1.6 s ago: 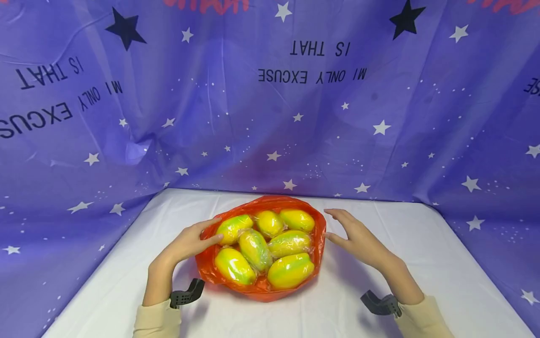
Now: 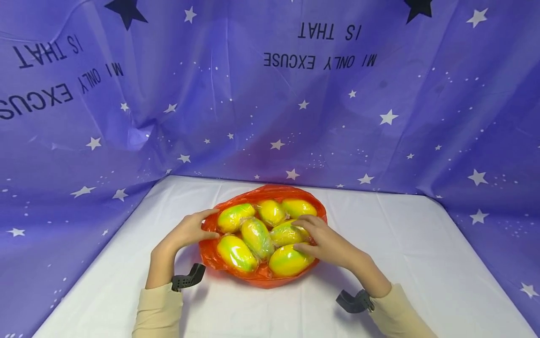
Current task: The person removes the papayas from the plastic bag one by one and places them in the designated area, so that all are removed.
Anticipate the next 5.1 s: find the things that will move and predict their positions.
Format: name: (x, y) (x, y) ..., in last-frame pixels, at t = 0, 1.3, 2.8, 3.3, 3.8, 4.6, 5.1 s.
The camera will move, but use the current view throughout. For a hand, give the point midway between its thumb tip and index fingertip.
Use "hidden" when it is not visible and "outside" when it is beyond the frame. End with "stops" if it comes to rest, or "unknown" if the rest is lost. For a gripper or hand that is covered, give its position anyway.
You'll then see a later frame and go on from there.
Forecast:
plastic-wrapped yellow papaya: (291, 260) (290, 260) (289, 250) (295, 239) (309, 228) (337, 214) (348, 215)
right hand: (291, 237) (293, 258) (292, 250) (300, 239) (312, 227) (340, 213) (351, 213)

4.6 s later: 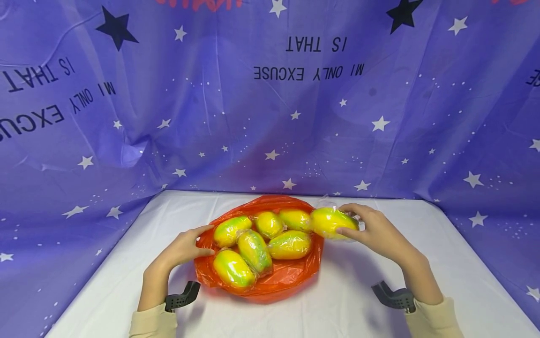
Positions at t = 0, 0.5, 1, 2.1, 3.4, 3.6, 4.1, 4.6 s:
plastic-wrapped yellow papaya: (334, 223) (345, 223) (351, 227) (354, 242) stops
right hand: (336, 222) (348, 222) (354, 225) (357, 238) (362, 234) (363, 229) (349, 225) (331, 228)

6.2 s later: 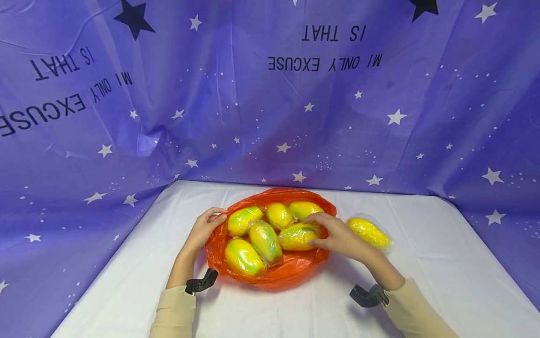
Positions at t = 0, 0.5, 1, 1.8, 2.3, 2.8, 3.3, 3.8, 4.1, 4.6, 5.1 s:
plastic-wrapped yellow papaya: (300, 237) (300, 237) (300, 238) (308, 229) (322, 228) (339, 229) (361, 226) (376, 217) (382, 215) (387, 216) (393, 216)
right hand: (305, 234) (304, 235) (303, 237) (314, 228) (328, 227) (347, 229) (368, 227) (384, 219) (390, 217) (395, 218) (400, 216)

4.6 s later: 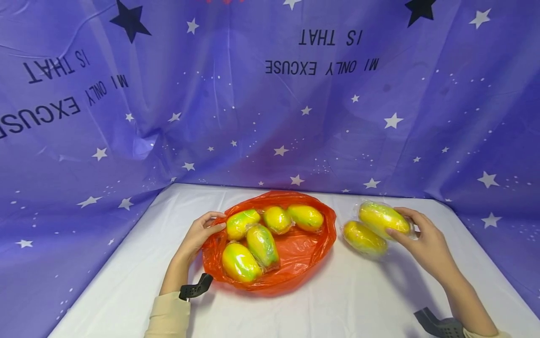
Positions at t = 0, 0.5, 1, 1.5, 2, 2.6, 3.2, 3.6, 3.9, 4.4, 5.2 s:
plastic-wrapped yellow papaya: (385, 220) (390, 219) (399, 221) (400, 229) (400, 232) (397, 236) stops
right hand: (392, 221) (398, 220) (407, 220) (406, 225) (406, 230) (403, 234) (402, 232) (406, 224) (399, 222) (376, 221) (324, 222)

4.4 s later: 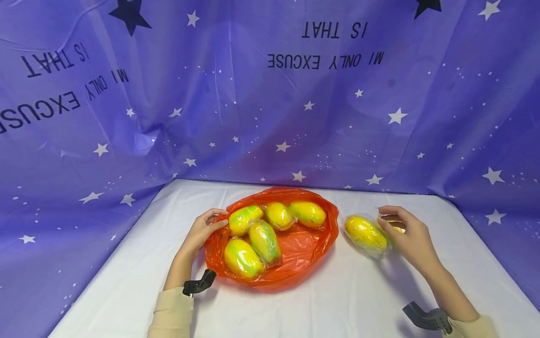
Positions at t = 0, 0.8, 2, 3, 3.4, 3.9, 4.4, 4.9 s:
plastic-wrapped green-yellow papaya: (265, 241) (265, 241) (265, 241) (265, 242) (266, 242) (272, 241) (279, 236) (289, 236)
right hand: (380, 217) (327, 218) (271, 234) (262, 235) (264, 235) (269, 234) (278, 227) (288, 227)

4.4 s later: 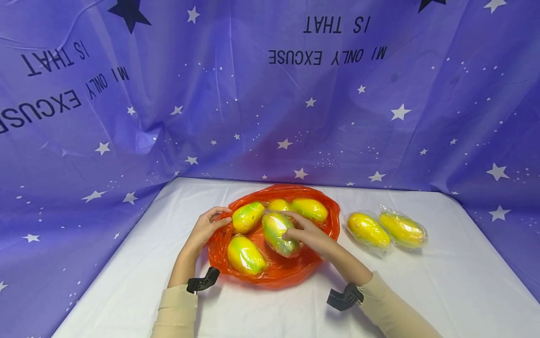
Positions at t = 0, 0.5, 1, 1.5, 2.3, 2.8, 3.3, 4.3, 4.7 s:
plastic-wrapped green-yellow papaya: (281, 234) (291, 234) (310, 233) (332, 232) (352, 241) (358, 252) (358, 255) (357, 251) (356, 247)
right hand: (280, 225) (291, 224) (311, 224) (335, 223) (356, 231) (362, 243) (364, 249) (366, 245) (364, 244)

